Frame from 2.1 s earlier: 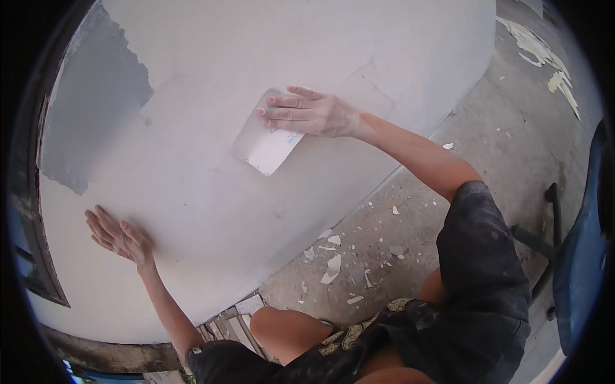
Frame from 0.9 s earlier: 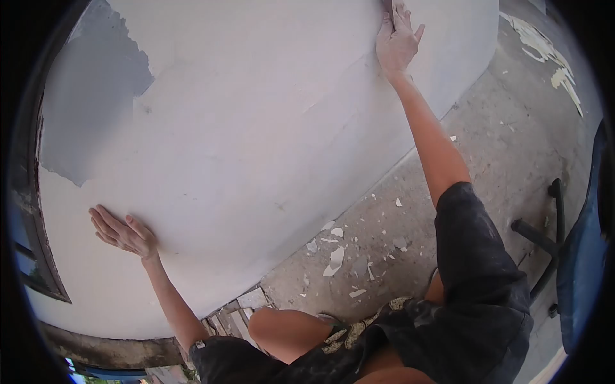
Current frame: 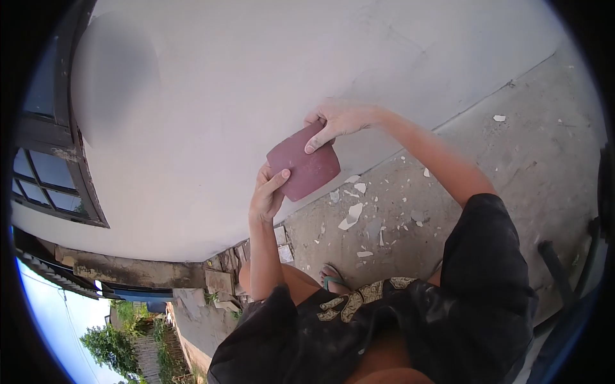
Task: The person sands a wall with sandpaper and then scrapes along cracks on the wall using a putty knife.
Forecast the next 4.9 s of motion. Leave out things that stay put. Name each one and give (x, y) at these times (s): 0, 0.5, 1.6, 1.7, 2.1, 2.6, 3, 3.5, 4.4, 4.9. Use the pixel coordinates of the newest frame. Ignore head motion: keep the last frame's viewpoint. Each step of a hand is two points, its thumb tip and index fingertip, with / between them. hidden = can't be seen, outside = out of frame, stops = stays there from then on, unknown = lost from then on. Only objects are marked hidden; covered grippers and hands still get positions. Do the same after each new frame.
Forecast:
maroon sandpaper sheet with pale backing: (304, 162) (162, 158) (212, 33) (195, 34) (171, 43) (197, 36) (315, 83) (320, 93) (329, 110) (355, 100)
left hand: (288, 170)/(289, 150) (172, 146)/(150, 147) (244, 40)/(210, 17) (231, 32)/(190, 20) (197, 42)/(157, 39) (237, 36)/(205, 15) (328, 95)/(317, 67) (341, 100)/(320, 77) (349, 111)/(330, 89) (369, 110)/(362, 85)
right hand: (309, 153)/(312, 143) (356, 10)/(351, 8) outside (530, 9)/(518, 1) unknown

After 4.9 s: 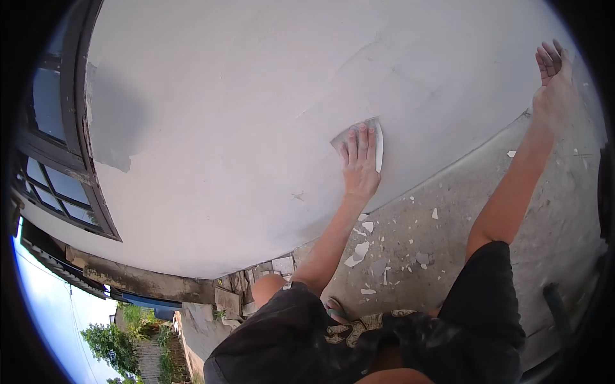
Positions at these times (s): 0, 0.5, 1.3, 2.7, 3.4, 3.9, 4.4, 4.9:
maroon sandpaper sheet with pale backing: (359, 144) (357, 136) (350, 98) (380, 104) (385, 70) (396, 69) (381, 49) (380, 26)
left hand: (375, 154)/(367, 129) (373, 147)/(360, 122) (380, 98)/(350, 73) (405, 115)/(397, 84) (417, 87)/(410, 55) (427, 86)/(417, 52) (419, 61)/(401, 23) (423, 42)/(408, 3)

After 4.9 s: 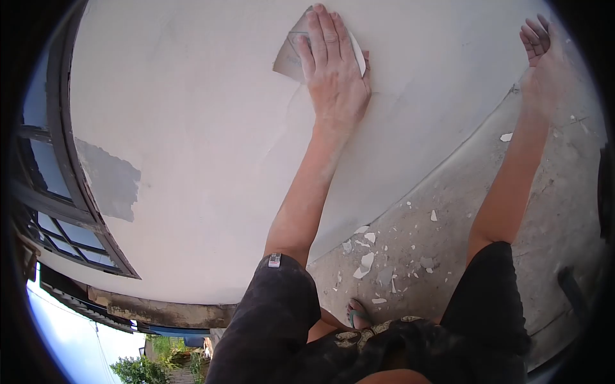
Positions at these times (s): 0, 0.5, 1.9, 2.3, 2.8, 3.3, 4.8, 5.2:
maroon sandpaper sheet with pale backing: (317, 48) (321, 67) outside outside outside (378, 177) (381, 119) (333, 137)
left hand: (368, 50)/(339, 13) (367, 76)/(343, 37) outside (321, 10)/outside outside (384, 191)/(395, 166) (349, 103)/(357, 102) (297, 129)/(258, 94)

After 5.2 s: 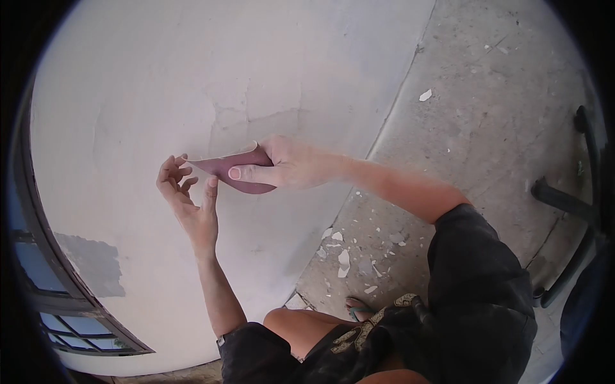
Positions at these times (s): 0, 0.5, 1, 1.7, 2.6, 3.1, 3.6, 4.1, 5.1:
maroon sandpaper sheet with pale backing: (238, 169) (228, 136) (283, 105) (370, 44) (359, 36) (299, 75) (274, 104) (305, 106) (326, 16)
left hand: (212, 173)/(177, 156) (182, 286)/(170, 294) unknown
right hand: (235, 179)/(232, 161) (250, 139)/(219, 134) (303, 99)/(292, 82) (363, 51)/(369, 43) (351, 48)/(356, 29) (313, 84)/(303, 67) (291, 95)/(274, 76) (320, 93)/(305, 77) (339, 32)/(336, 15)

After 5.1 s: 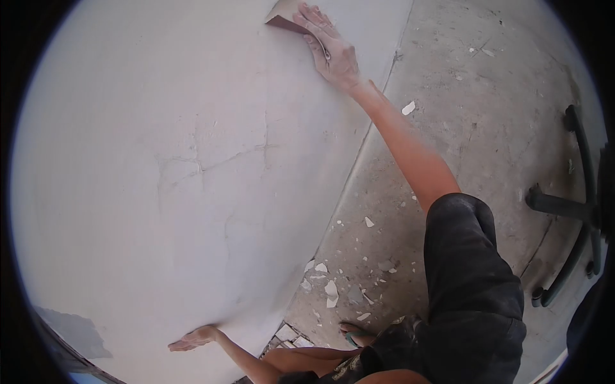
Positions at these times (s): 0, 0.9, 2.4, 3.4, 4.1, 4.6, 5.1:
maroon sandpaper sheet with pale backing: (296, 21) (301, 173) (351, 153) (279, 303) (307, 286) (303, 281) (306, 280)
right hand: (312, 41)/(308, 19) (312, 174)/(303, 158) (350, 141)/(350, 139) (275, 261)/(289, 259) (185, 288)/(156, 263) unknown

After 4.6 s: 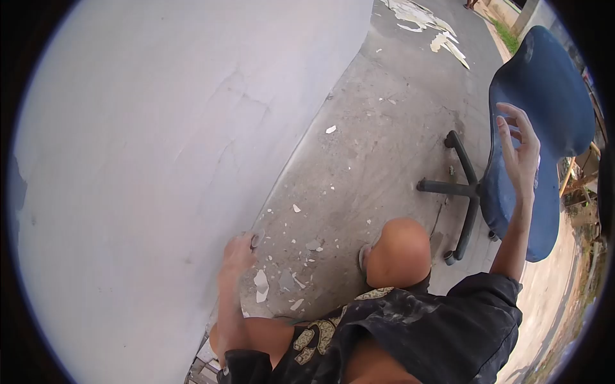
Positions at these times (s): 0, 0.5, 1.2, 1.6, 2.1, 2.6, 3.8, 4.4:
maroon sandpaper sheet with pale backing: (254, 243) (262, 232) (273, 228) (275, 222) (257, 222) (278, 205) (291, 210) (299, 217)
putty knife with pinkish blade and black handle: hidden (537, 165) (428, 25) (319, 36) (320, 6) (316, 5) (328, 72) (310, 87)
left hand: (254, 250)/(253, 239) (262, 241)/(262, 227) (269, 236)/(272, 223) (269, 233)/(272, 222) (260, 229)/(259, 212) (279, 214)/(280, 195) (289, 218)/(290, 204) (298, 226)/(300, 210)
right hand: (503, 119)/(502, 106) (531, 169)/(541, 168) (428, 25)/(426, 11) (323, 48)/(320, 38) (332, 19)/(325, 8) (326, 20)/(320, 6) (330, 82)/(328, 70) (314, 100)/(311, 85)

